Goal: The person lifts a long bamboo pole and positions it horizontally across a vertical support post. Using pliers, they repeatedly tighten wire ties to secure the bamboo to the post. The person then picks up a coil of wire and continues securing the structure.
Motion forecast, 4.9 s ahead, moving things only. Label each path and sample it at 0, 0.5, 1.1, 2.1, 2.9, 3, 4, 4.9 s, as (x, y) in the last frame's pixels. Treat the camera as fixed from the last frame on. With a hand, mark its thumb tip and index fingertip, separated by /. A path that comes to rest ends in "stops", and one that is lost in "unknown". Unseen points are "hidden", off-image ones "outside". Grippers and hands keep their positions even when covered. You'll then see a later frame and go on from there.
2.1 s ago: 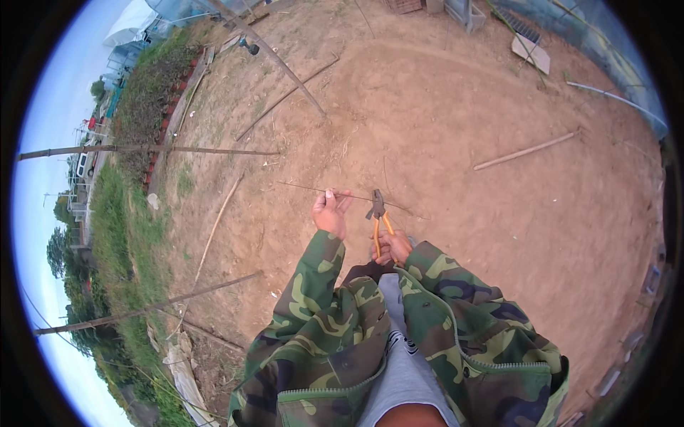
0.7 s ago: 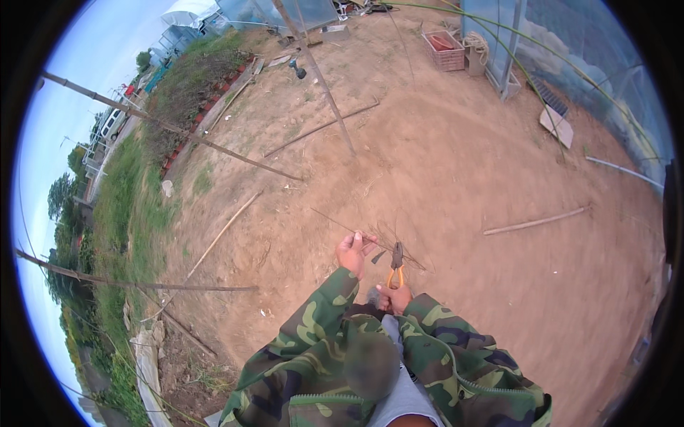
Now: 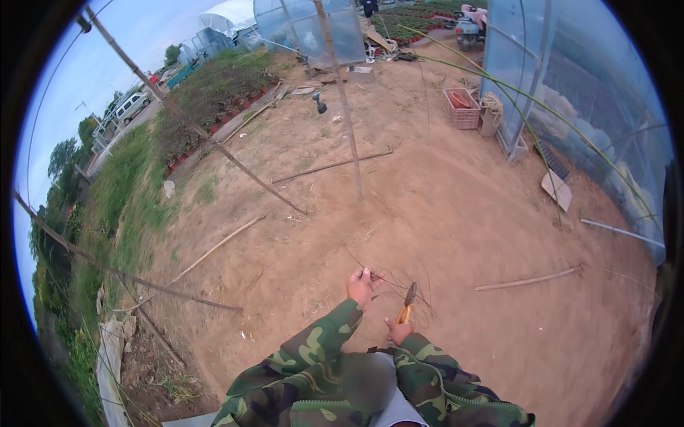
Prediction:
orange-handled pliers: (407, 303) (390, 285) (281, 264) (240, 216) (197, 187) (193, 186) (176, 241) (193, 242)
short piece of wire: (369, 271) (317, 262) (262, 272) (222, 225) (188, 187) (183, 186) (175, 252) hidden
coil of wire: (404, 283) (343, 339) stops
left hand: (366, 269)/(371, 270) (316, 274)/(322, 277) (256, 284)/(260, 287) (215, 230)/(219, 235) (183, 190)/(186, 198) (179, 188)/(182, 195) (176, 252)/(185, 250) (202, 235)/(203, 234)
right hand: (386, 318)/(391, 324) (382, 302)/(378, 302) (286, 277)/(291, 277) (245, 220)/(247, 224) (197, 191)/(197, 195) (194, 189)/(194, 193) (180, 235)/(183, 233) (192, 238)/(193, 235)

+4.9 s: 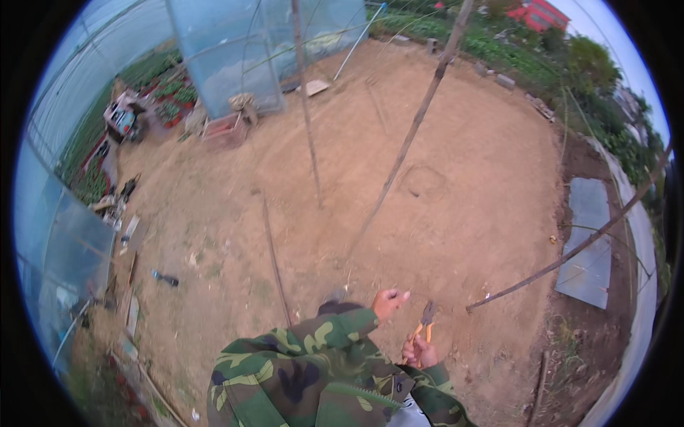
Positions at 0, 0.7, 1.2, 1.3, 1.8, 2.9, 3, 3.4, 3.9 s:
orange-handled pliers: (425, 321) (402, 310) (407, 280) (404, 271) hidden (491, 123) (500, 109) (468, 133) (443, 168)
long bamboo pole: (413, 133) (427, 115) (506, 213) (518, 237) (476, 230) (488, 99) (491, 84) (463, 44) (413, 4)
short piece of wire: hidden (398, 271) (425, 247) (426, 242) (445, 197) (525, 102) (533, 81) (488, 101) (453, 130)
left hand: (407, 296)/(401, 305) (403, 175)/(401, 161) (395, 230)/(414, 214) (401, 234)/(422, 222) (425, 228)/(451, 223) (346, 69)/(345, 59) (358, 55)/(356, 46) (370, 24)/(367, 16) (390, 9)/(380, 2)
right hand: (418, 336)/(410, 339) (383, 315)/(377, 317) (380, 272)/(380, 276) (377, 262)/(376, 262) (394, 222)/(394, 216) (475, 102)/(468, 100) (485, 88)/(478, 88) (447, 124)/(444, 127) (422, 171)/(423, 172)

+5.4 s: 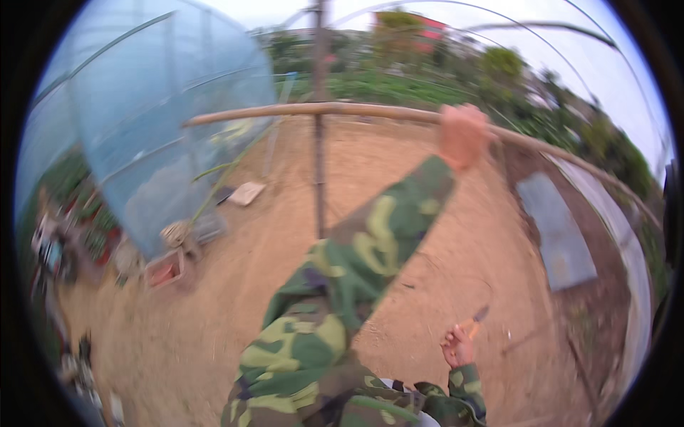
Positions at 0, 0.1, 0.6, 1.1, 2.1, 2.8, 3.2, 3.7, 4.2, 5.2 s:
orange-handled pliers: (474, 322) (456, 319) (465, 308) (484, 285) (525, 235) (569, 182) (569, 194) (585, 201) stops
long bamboo pole: (481, 128) (467, 123) (536, 128) (530, 129) (502, 123) (468, 161) (444, 148) (429, 147) (388, 154) (395, 157)
short piece of wire: (484, 283) (457, 277) (470, 272) (480, 248) (525, 202) hidden hidden hidden hidden hidden
left hand: (495, 139)/(477, 129) (463, 129)/(444, 124) (444, 109)/(433, 100) (445, 111)/(436, 101) (438, 111)/(424, 104) (460, 175)/(444, 163) (324, 191)/(300, 168) (193, 157)/(187, 161) (199, 147)/(175, 117) (204, 149)/(183, 133)
right hand: (455, 327)/(455, 329) (434, 325)/(435, 327) (440, 315)/(442, 315) (458, 297)/(461, 296) (501, 242)/(505, 234) (537, 181)/(540, 182) (547, 189)/(550, 187) (564, 198)/(567, 192) stops

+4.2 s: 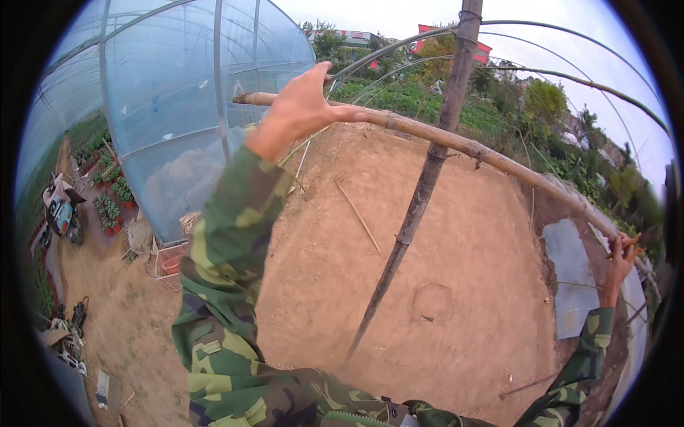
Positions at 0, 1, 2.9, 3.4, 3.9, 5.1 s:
orange-handled pliers: (637, 242) (637, 245) (555, 293) (409, 333) (417, 305) (635, 251)
long bamboo pole: (529, 176) (535, 180) (516, 286) (409, 354) (444, 320) (564, 260)
short piece of wire: hidden hidden hidden (411, 301) (404, 273) hidden
left hand: (361, 116)/(327, 74) (365, 120)/(333, 95) unknown
right hand: (619, 239)/(620, 235) (622, 242)/(622, 238) (530, 290)/(534, 295) (383, 342)/(387, 343) (396, 319)/(402, 318) (624, 248)/(627, 242)

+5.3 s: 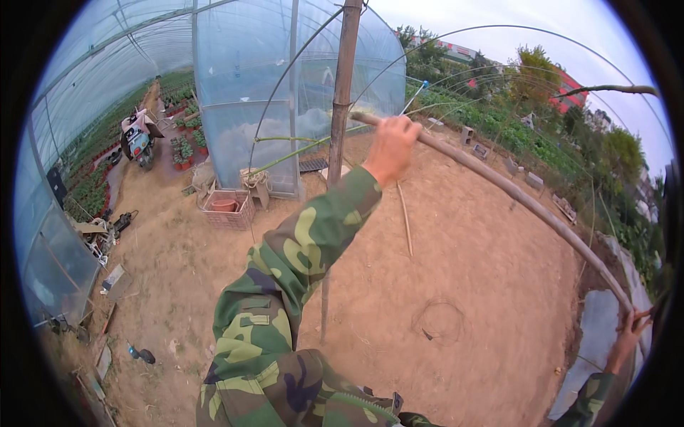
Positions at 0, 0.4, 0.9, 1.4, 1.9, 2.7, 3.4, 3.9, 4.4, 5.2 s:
orange-handled pliers: (644, 316) (641, 272) (642, 269) (645, 268) (650, 272) (646, 296) (644, 264) (648, 273) (647, 269) (651, 259)
long bamboo pole: (545, 216) (538, 178) (507, 167) (510, 144) (521, 165) (529, 175) (582, 219) (595, 236) (595, 234) (597, 228)
left hand: (415, 139)/(420, 133) (409, 110)/(415, 94) (338, 104)/(327, 88) (338, 83)/(318, 66) (348, 88)/(323, 47) (396, 92)/(383, 86) (356, 73)/(358, 71) (363, 75)/(364, 68) (363, 77)/(365, 76) (366, 84)/(366, 85)
right hand: (636, 315)/(643, 307) (624, 267)/(627, 264) (620, 267)/(623, 265) (624, 263)/(626, 259) (625, 266)/(628, 263) (627, 286)/(630, 280) (616, 261)/(617, 262) (617, 269)/(619, 270) (616, 267)/(617, 269) (620, 262)/(620, 263)

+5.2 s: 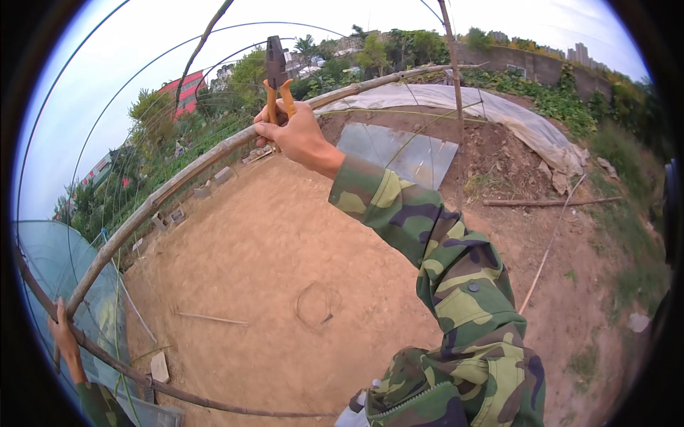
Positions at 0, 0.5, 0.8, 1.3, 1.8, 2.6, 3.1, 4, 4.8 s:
orange-handled pliers: (277, 83) (319, 85) (317, 102) (314, 296) (272, 352) (235, 372) (152, 353) (110, 406) (110, 404)
long bamboo pole: (230, 144) (144, 204) (149, 209) (160, 190) (51, 300) (303, 398) (314, 392) (351, 412) outside
short piece of wire: (233, 54) (250, 185) (265, 241) (284, 297) (247, 360) (223, 388) (132, 361) hidden hidden
left hand: (59, 303)/(61, 303) (64, 277)/(73, 304) (62, 284)/(71, 304) (53, 287)/(63, 309) (36, 292)/(46, 305) (166, 405)/(186, 416) (226, 413)/(233, 416) (241, 414)/(254, 420) outside
right hand: (258, 126)/(261, 126) (300, 109)/(297, 100) (296, 121)/(293, 115) (312, 320)/(313, 315) (282, 376)/(282, 373) (255, 387)/(252, 385) (170, 385)/(168, 385) outside outside

